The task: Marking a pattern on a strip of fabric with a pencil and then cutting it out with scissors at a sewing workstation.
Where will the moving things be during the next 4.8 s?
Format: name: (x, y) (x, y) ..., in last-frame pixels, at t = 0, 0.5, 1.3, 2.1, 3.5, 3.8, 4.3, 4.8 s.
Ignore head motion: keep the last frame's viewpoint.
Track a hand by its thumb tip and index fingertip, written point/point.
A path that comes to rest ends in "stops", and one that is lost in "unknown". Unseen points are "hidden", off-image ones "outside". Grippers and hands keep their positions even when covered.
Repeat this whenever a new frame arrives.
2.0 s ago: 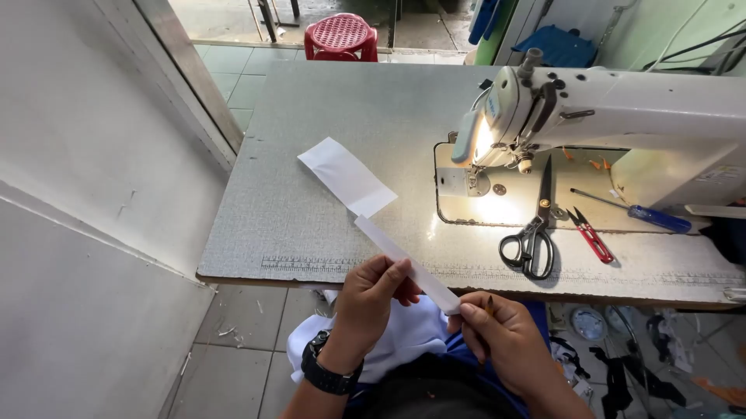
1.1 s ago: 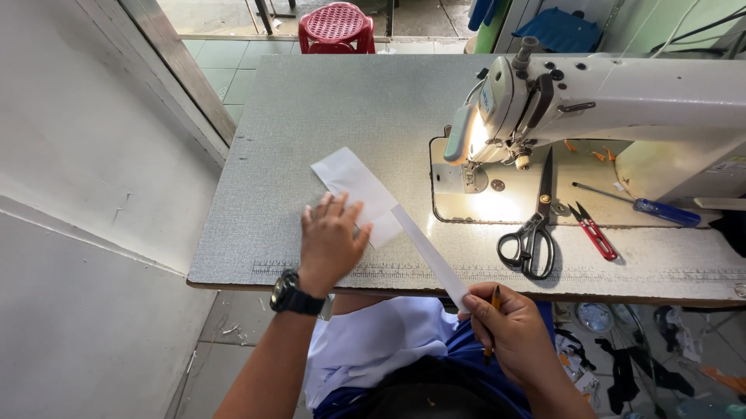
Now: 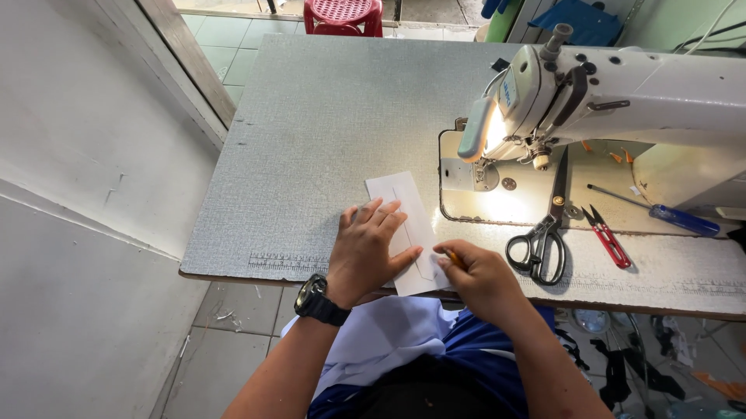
yellow pencil: (457, 261) (490, 282) (525, 249) (531, 261) (478, 276) (458, 261) stops
left hand: (419, 248)/(405, 218) (418, 248)/(412, 219) (418, 250)/(413, 219) (418, 250)/(412, 221) (419, 254)/(412, 219) (419, 251)/(413, 222) (428, 251)/(420, 220) (429, 252)/(422, 220)
right hand: (444, 263)/(433, 251) (484, 224)/(463, 235) (492, 251)/(483, 227) (493, 245)/(478, 233) (448, 259)/(449, 235) (443, 248)/(435, 222) (447, 246)/(433, 231) (445, 250)/(434, 233)

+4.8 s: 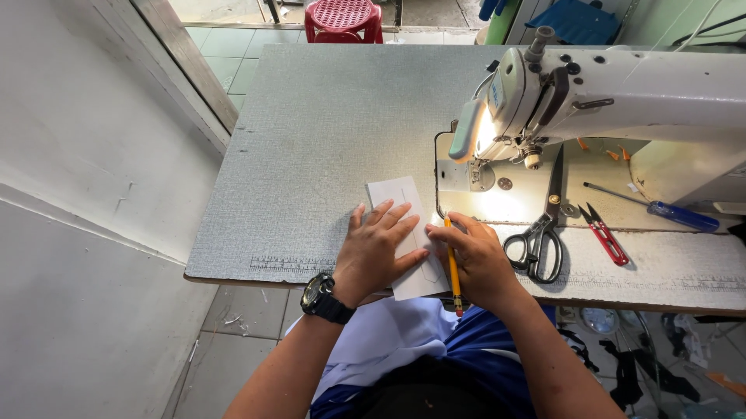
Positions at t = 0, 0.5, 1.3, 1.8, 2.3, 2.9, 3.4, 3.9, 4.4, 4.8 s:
yellow pencil: (452, 265) (450, 269) (451, 265) (468, 236) (454, 200) (447, 206) (457, 250) (515, 321) (489, 268) (485, 263)
left hand: (425, 252)/(418, 221) (425, 257)/(416, 218) (424, 258)/(416, 218) (424, 265)/(412, 216) (422, 268)/(412, 217) (422, 268)/(411, 217) (427, 268)/(409, 217) (427, 272)/(410, 212) stops
right hand: (441, 250)/(430, 233) (434, 259)/(431, 237) (432, 256)/(430, 234) (440, 226)/(444, 221) (432, 197)/(427, 196) (430, 199)/(426, 198) (437, 247)/(433, 245) (482, 311)/(472, 306) (458, 268)/(457, 274) (453, 267)/(452, 273)

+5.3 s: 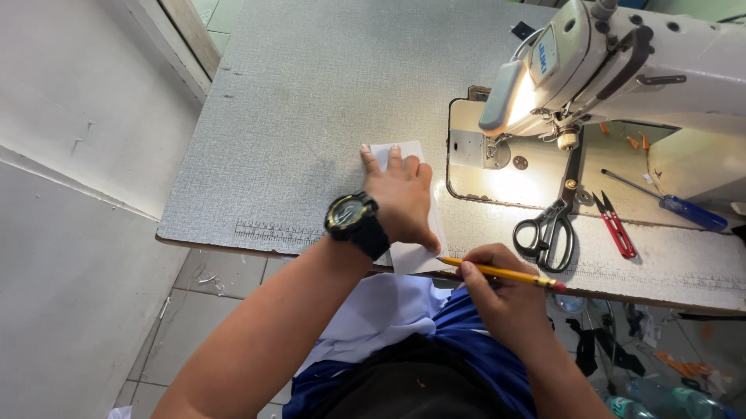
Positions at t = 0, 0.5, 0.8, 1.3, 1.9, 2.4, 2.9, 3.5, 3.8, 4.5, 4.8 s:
yellow pencil: (501, 272) (485, 272) (533, 279) (475, 159) (441, 132) (427, 116) (430, 119) (424, 120) (416, 126) (434, 125) (435, 123)
left hand: (445, 254)/(422, 170) (442, 253)/(424, 174) (444, 254)/(423, 172) (440, 252)/(420, 176) (444, 251)/(419, 175) (428, 258)/(404, 181) stops
right hand: (467, 268)/(466, 267) (453, 267)/(452, 266) (492, 269)/(492, 274) (447, 160)/(447, 160) (415, 134)/(410, 128) (406, 142)/(402, 141) (408, 144)/(408, 147) (404, 148)/(404, 151) (402, 155)/(404, 159) (411, 142)/(413, 139) (414, 145)/(413, 143)

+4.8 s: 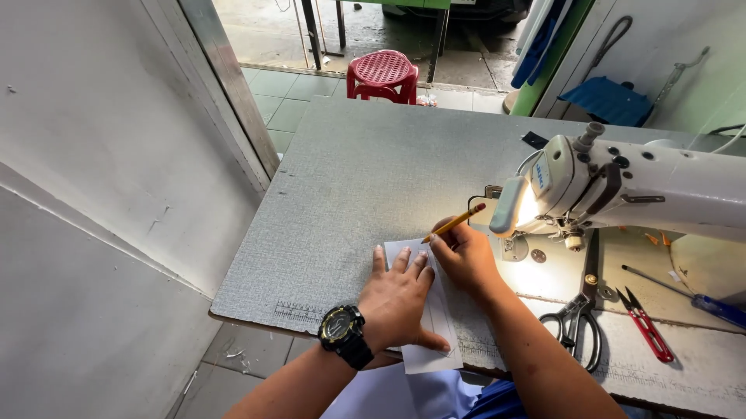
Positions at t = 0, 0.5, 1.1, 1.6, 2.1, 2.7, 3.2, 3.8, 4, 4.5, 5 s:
yellow pencil: (453, 222) (462, 236) (468, 304) (441, 294) (468, 348) (462, 379) (461, 353) (482, 409) outside (453, 220) (431, 217)
left hand: (451, 353)/(428, 271) (448, 352)/(428, 275) (440, 313)/(423, 259) (435, 301)/(422, 243) (440, 342)/(425, 269) (433, 298)/(428, 271) (435, 301)/(429, 270) (439, 324)/(426, 273) stops
right hand: (435, 240)/(434, 239) (441, 246)/(439, 235) (453, 289)/(453, 282) (429, 288)/(428, 279) (445, 344)/(449, 344) (447, 364)/(439, 335) (443, 344)/(443, 337) (454, 391)/(454, 385) (495, 396)/(488, 375) (433, 227)/(430, 232) (422, 236)/(422, 247)

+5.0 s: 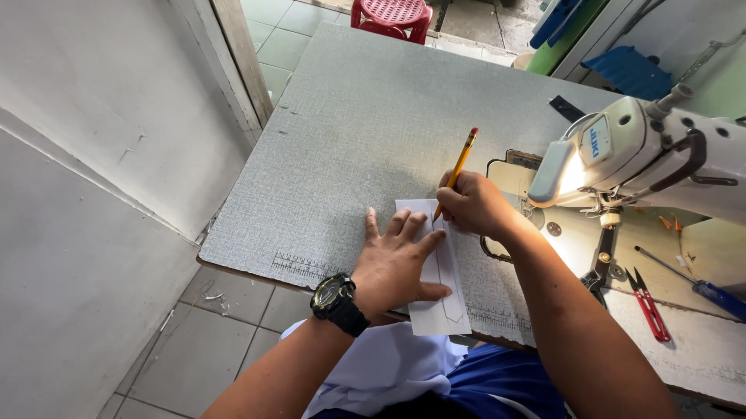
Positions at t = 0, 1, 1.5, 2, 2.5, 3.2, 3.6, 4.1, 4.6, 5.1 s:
yellow pencil: (455, 176) (468, 171) (482, 177) (445, 226) (441, 231) (441, 238) (445, 234) stops
narrow white template strip: (444, 267) (444, 267) (444, 267) (444, 267) (444, 267) (444, 267) (443, 260) (437, 260) (432, 259) (429, 258)
left hand: (448, 294)/(441, 234) (448, 295)/(444, 235) (456, 291)/(449, 230) (455, 292)/(451, 237) (451, 307)/(426, 240) (388, 280)/(377, 282) (428, 264)/(421, 255) (443, 290)/(425, 242) (438, 293)/(427, 249) (432, 289)/(430, 245)
right hand: (441, 195)/(440, 207) (450, 185)/(446, 196) (459, 188)/(458, 200) (462, 236)/(447, 203) (461, 236)/(444, 214) (454, 242)/(441, 228) (449, 242)/(443, 229) stops

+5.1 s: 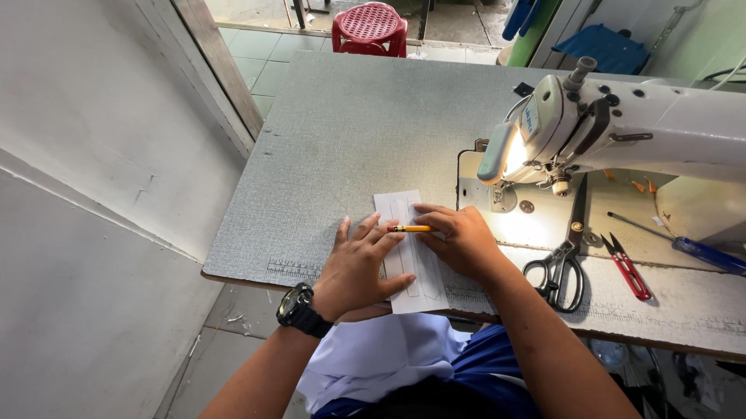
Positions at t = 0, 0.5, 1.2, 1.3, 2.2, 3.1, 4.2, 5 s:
yellow pencil: (418, 228) (419, 228) (418, 230) (418, 230) (457, 241) (430, 234) (483, 337) (443, 195)
left hand: (409, 278)/(403, 238) (411, 274)/(404, 240) (411, 281)/(401, 239) (411, 281)/(403, 239) (414, 269)/(400, 225) stops
right hand: (421, 233)/(413, 224) (422, 233)/(414, 224) (419, 235)/(416, 228) (420, 235)/(416, 227) (433, 223)/(426, 211) (417, 231)/(417, 221) (455, 327)/(446, 313) (424, 195)/(421, 196)

